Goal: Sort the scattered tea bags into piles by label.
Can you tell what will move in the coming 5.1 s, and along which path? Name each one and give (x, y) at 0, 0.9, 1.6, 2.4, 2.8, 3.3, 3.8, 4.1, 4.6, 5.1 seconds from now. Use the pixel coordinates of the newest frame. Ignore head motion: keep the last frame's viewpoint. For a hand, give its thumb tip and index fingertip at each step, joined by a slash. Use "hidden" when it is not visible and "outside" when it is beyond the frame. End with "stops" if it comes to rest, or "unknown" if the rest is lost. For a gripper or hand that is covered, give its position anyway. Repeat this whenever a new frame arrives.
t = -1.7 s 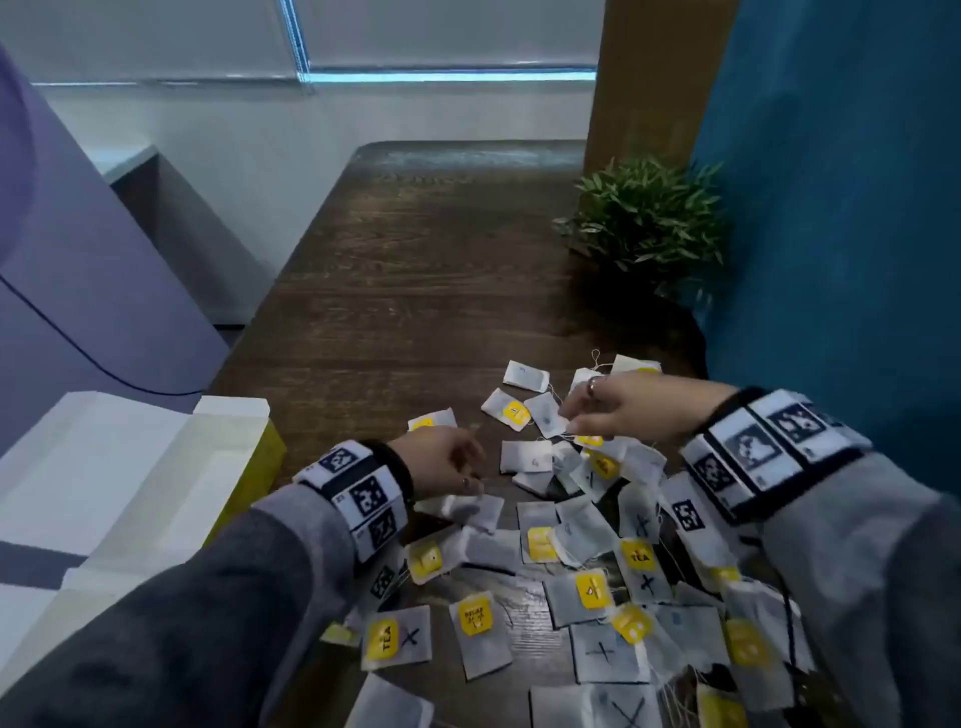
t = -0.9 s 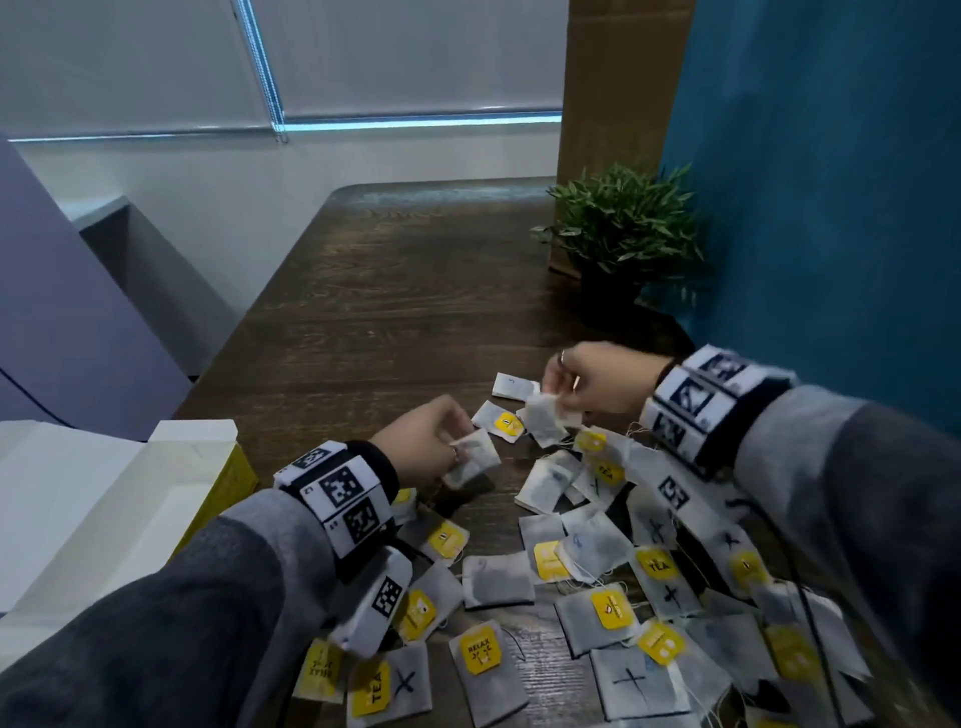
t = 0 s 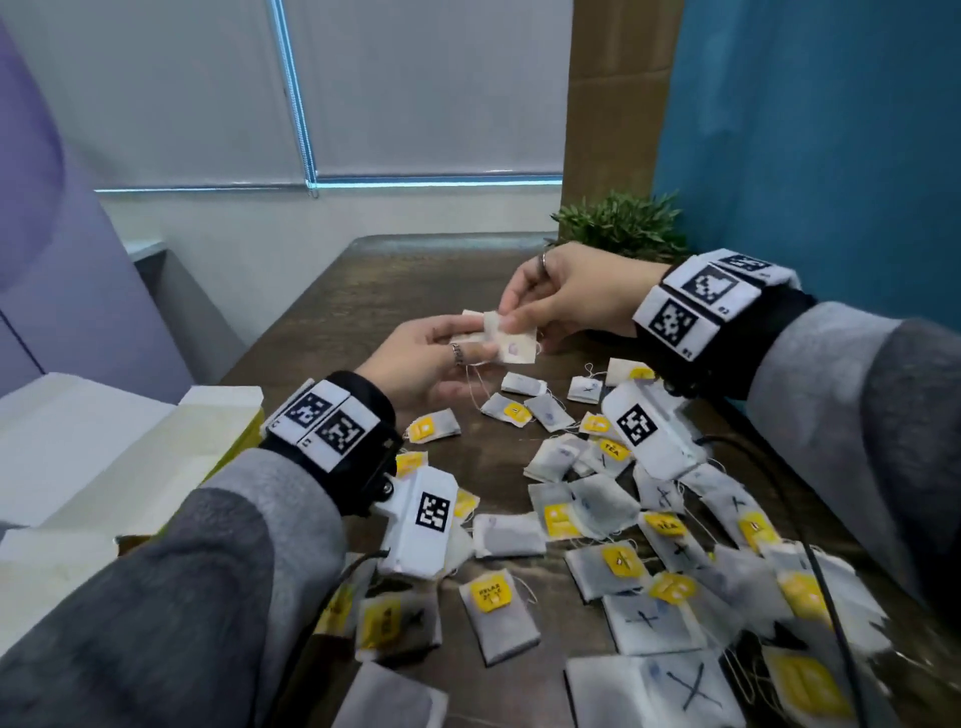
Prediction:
bunch of pink-marked tea bags: (483, 333) (416, 404) (416, 412) (425, 418) (410, 369) (416, 385) (421, 428) (412, 428) (427, 413) (440, 455)
white tea bag with pink mark: (522, 386) (517, 386) (522, 361) (532, 318) (471, 398) (461, 417) (435, 432) (429, 431) (437, 440) hidden
bunch of blue-marked tea bags: (629, 374) (629, 374) (629, 374) (629, 374) (627, 375) (625, 376) (623, 378) (599, 363) (557, 370) (545, 404)
left hand: (495, 352)/(500, 330) (429, 422)/(430, 364) (421, 405)/(432, 386) (423, 396)/(450, 397) (449, 402)/(442, 340) (449, 424)/(444, 348) (416, 429)/(441, 397) (421, 389)/(443, 389) (434, 404)/(465, 384) (493, 450)/(481, 455)
right hand: (505, 327)/(507, 316) (509, 384)/(517, 387) (605, 315)/(596, 321) (556, 336)/(559, 335) (499, 384)/(505, 393) (472, 368)/(483, 392) (613, 396)/(639, 386) (603, 352)/(609, 353) (555, 361)/(561, 352) (529, 347)/(509, 387)

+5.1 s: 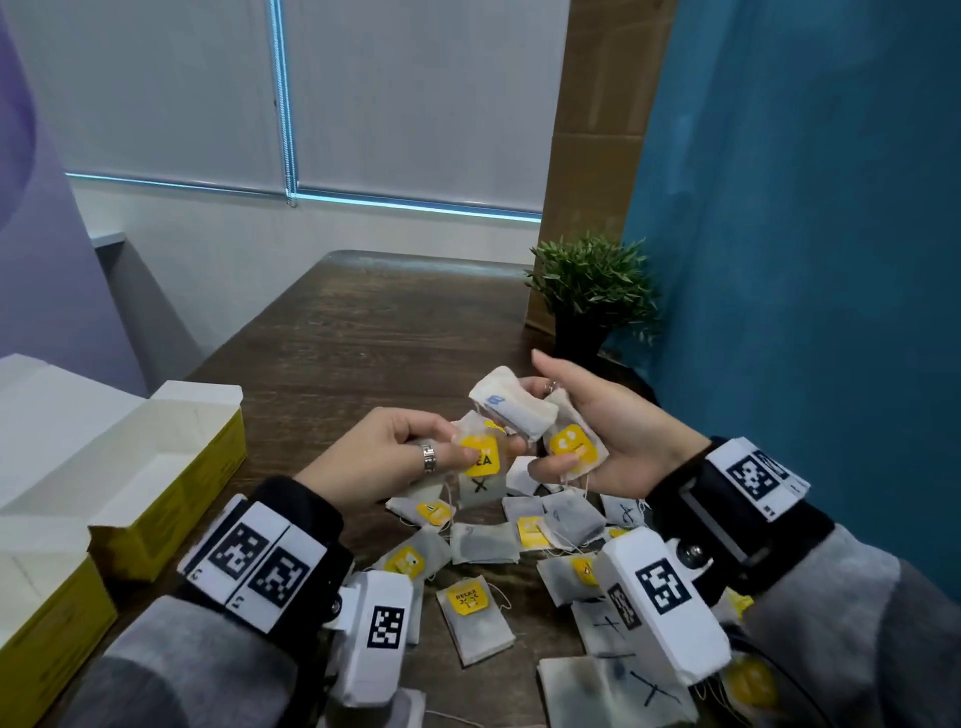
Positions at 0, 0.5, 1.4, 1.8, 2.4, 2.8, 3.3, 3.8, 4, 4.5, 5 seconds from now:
bunch of pink-marked tea bags: (435, 458) (436, 457) (429, 454) (432, 396) (450, 388) (456, 413) (410, 373) (368, 404) (371, 411) (344, 400) (344, 400)
bunch of blue-marked tea bags: (533, 417) (509, 438) (499, 433) (537, 392) (502, 387) (556, 358) (623, 360) (610, 419) (612, 423) stops
left hand: (482, 458)/(470, 462) (464, 427)/(455, 453) (474, 393)/(492, 429) (458, 412)/(466, 365) (501, 446)/(478, 353) (477, 439)/(461, 356) (417, 380)/(409, 323) (354, 407)/(351, 367) (358, 410)/(352, 360) (412, 497)/(420, 488) (413, 517)/(447, 487)
right hand: (522, 364)/(502, 399) (499, 453)/(478, 420) (495, 421)/(501, 417) (535, 380)/(543, 379) (499, 376)/(513, 384) (551, 363)/(554, 357) (641, 368)/(641, 357) (623, 421)/(610, 418) (605, 405)/(618, 399) (502, 460)/(498, 455) (552, 482)/(529, 483)

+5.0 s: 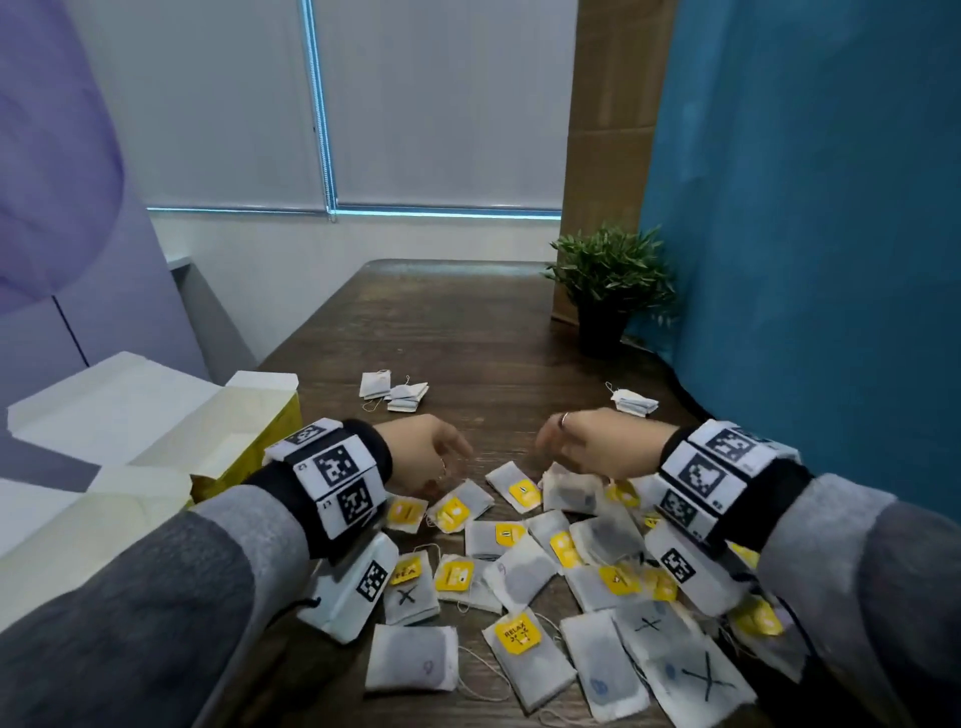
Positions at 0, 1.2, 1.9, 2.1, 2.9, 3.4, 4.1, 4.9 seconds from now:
small bunch of yellow-tagged tea bags: hidden (440, 401) (387, 382) (388, 378) (432, 399) (434, 416) (437, 426) (430, 433)
small bunch of blue-marked tea bags: hidden (514, 378) (454, 477) (465, 417) (473, 407) (487, 383) (472, 406) (496, 407)
left hand: (443, 476)/(473, 454) (433, 408)/(455, 365) (394, 365)/(429, 337) (386, 352)/(416, 328) (439, 379)/(459, 380) (455, 380)/(462, 381) (438, 388)/(458, 421) (442, 432)/(445, 397)
right hand: (566, 446)/(547, 450) (513, 377)/(509, 351) (452, 489)/(451, 471) (469, 431)/(476, 419) (474, 412)/(475, 414) (489, 376)/(495, 367) (474, 405)/(486, 399) (508, 408)/(497, 407)

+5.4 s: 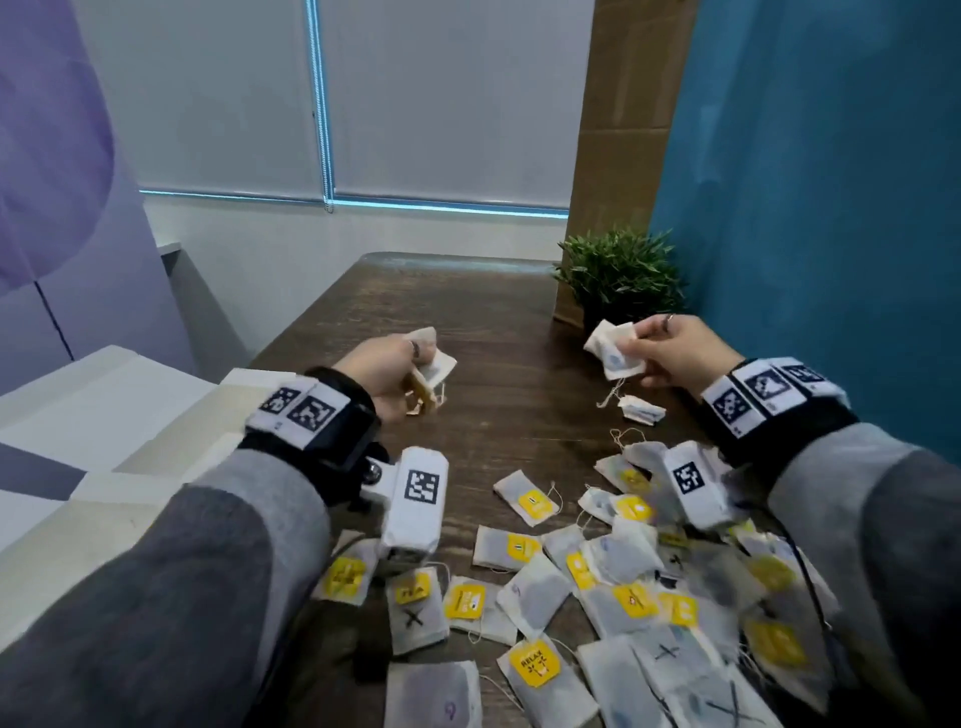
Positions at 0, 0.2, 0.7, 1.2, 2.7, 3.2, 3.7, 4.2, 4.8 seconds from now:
small bunch of yellow-tagged tea bags: (428, 365) (433, 350) hidden hidden hidden hidden hidden hidden (395, 409)
small bunch of blue-marked tea bags: (616, 348) (654, 377) (669, 423) stops
bunch of white tea bags with blue dots: (527, 497) (527, 497) (527, 497) (522, 478) (477, 419) (393, 407) (450, 419) (422, 406) (319, 357)
left hand: (431, 356)/(451, 351) (445, 341)/(450, 350) (451, 393)/(452, 373) (504, 461)/(515, 469) (481, 417)/(486, 380) (381, 404)/(415, 377) (442, 384)/(479, 389) (422, 403)/(424, 355) (315, 359)/(304, 318)
right hand: (618, 346)/(631, 343) (663, 383)/(671, 372) (622, 384)/(616, 395) (612, 448)/(616, 444) (501, 375)/(505, 378) (499, 546)/(492, 517) (487, 423)/(503, 428) (467, 408)/(474, 406) (486, 612)/(458, 557)

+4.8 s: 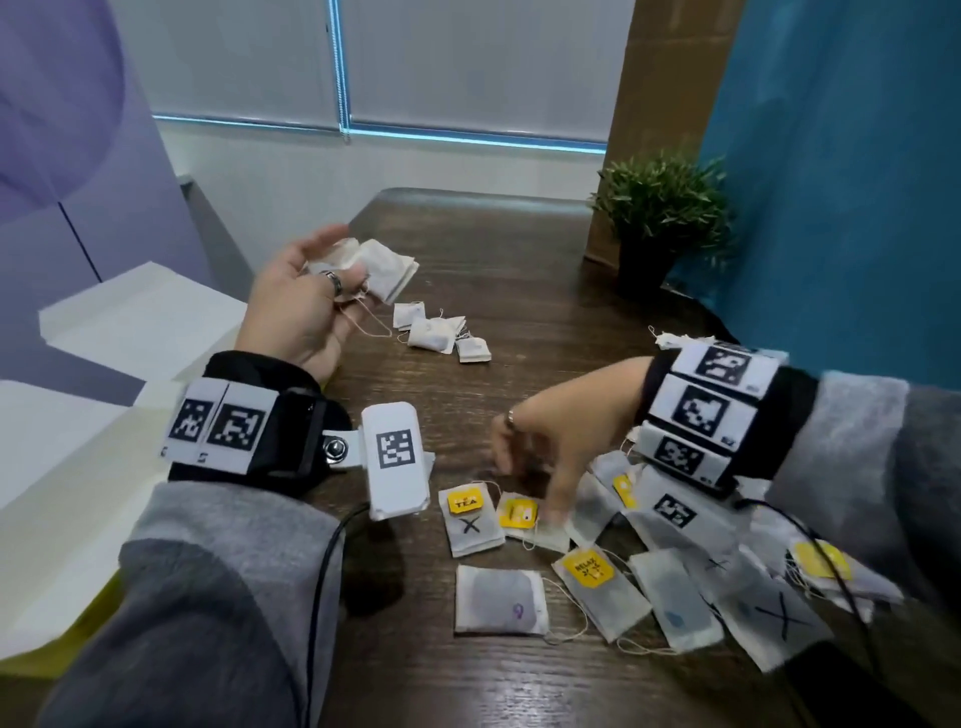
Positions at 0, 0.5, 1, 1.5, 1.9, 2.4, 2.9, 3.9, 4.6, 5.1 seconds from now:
bunch of white tea bags with blue dots: (371, 270) (392, 294) (408, 302) (443, 323) (457, 333) (465, 334) (476, 355) (477, 355) (455, 320) (458, 287)
large bunch of white tea bags: (580, 515) (532, 575) (561, 477) (668, 378) (650, 415) (655, 302) (625, 290) (684, 324) (739, 286) (710, 314)
tea bag with yellow cartoon tag: (532, 519) (518, 510) (504, 500) stops
left hand: (363, 275)/(353, 229) (383, 296)/(377, 255) (401, 303)/(399, 263) (437, 323)/(443, 283) (451, 329)/(460, 292) (454, 339)/(467, 286) (462, 363)/(495, 304) (472, 360)/(484, 300) (452, 323)/(463, 271) (456, 294)/(475, 246)
right hand: (538, 522)/(506, 474) (515, 582)/(513, 555) (554, 466)/(521, 453) (656, 375)/(651, 375) (630, 452)/(637, 410) (644, 290)/(628, 300) (606, 281)/(588, 289) (661, 339)/(660, 328) (716, 293)/(728, 275) (666, 327)/(661, 302)

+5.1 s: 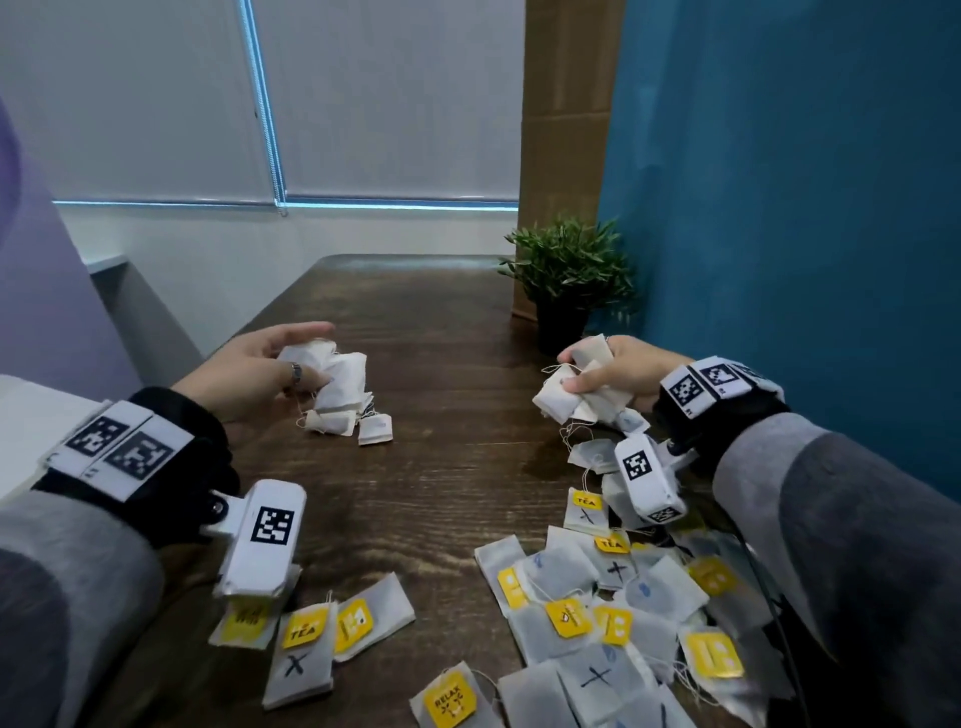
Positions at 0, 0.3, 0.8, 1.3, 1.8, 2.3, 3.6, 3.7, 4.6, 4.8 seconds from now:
bunch of white tea bags with blue dots: (330, 374) (277, 350) (270, 399) (402, 361) (590, 383) (584, 405) (584, 405) (584, 405) (584, 405) hidden
large bunch of white tea bags: (581, 384) (486, 382) (341, 424) (341, 424) (341, 424) (341, 424) (341, 424) (341, 424) hidden hidden
pair of white tea bags: hidden hidden hidden hidden hidden hidden (546, 394) (541, 408) (390, 429) (388, 428)
crumpled white tea bags: hidden hidden hidden hidden hidden hidden (624, 507) (624, 507) (602, 465) (573, 442)
left hand: (327, 381)/(344, 330) (272, 360)/(272, 299) (266, 401)/(252, 345) (387, 375)/(389, 305) (533, 429)/(550, 434) (597, 508)/(582, 489) (538, 373)/(545, 388) (542, 398)/(544, 386) (393, 430)/(398, 386) (389, 431)/(398, 386)
right hand: (560, 392)/(553, 368) (476, 387)/(465, 366) (314, 333)/(336, 348) (417, 349)/(422, 343) (602, 384)/(604, 380) (596, 464)/(615, 456) (558, 411)/(569, 393) (550, 400)/(558, 391) (601, 457)/(608, 444) (572, 433)/(573, 411)

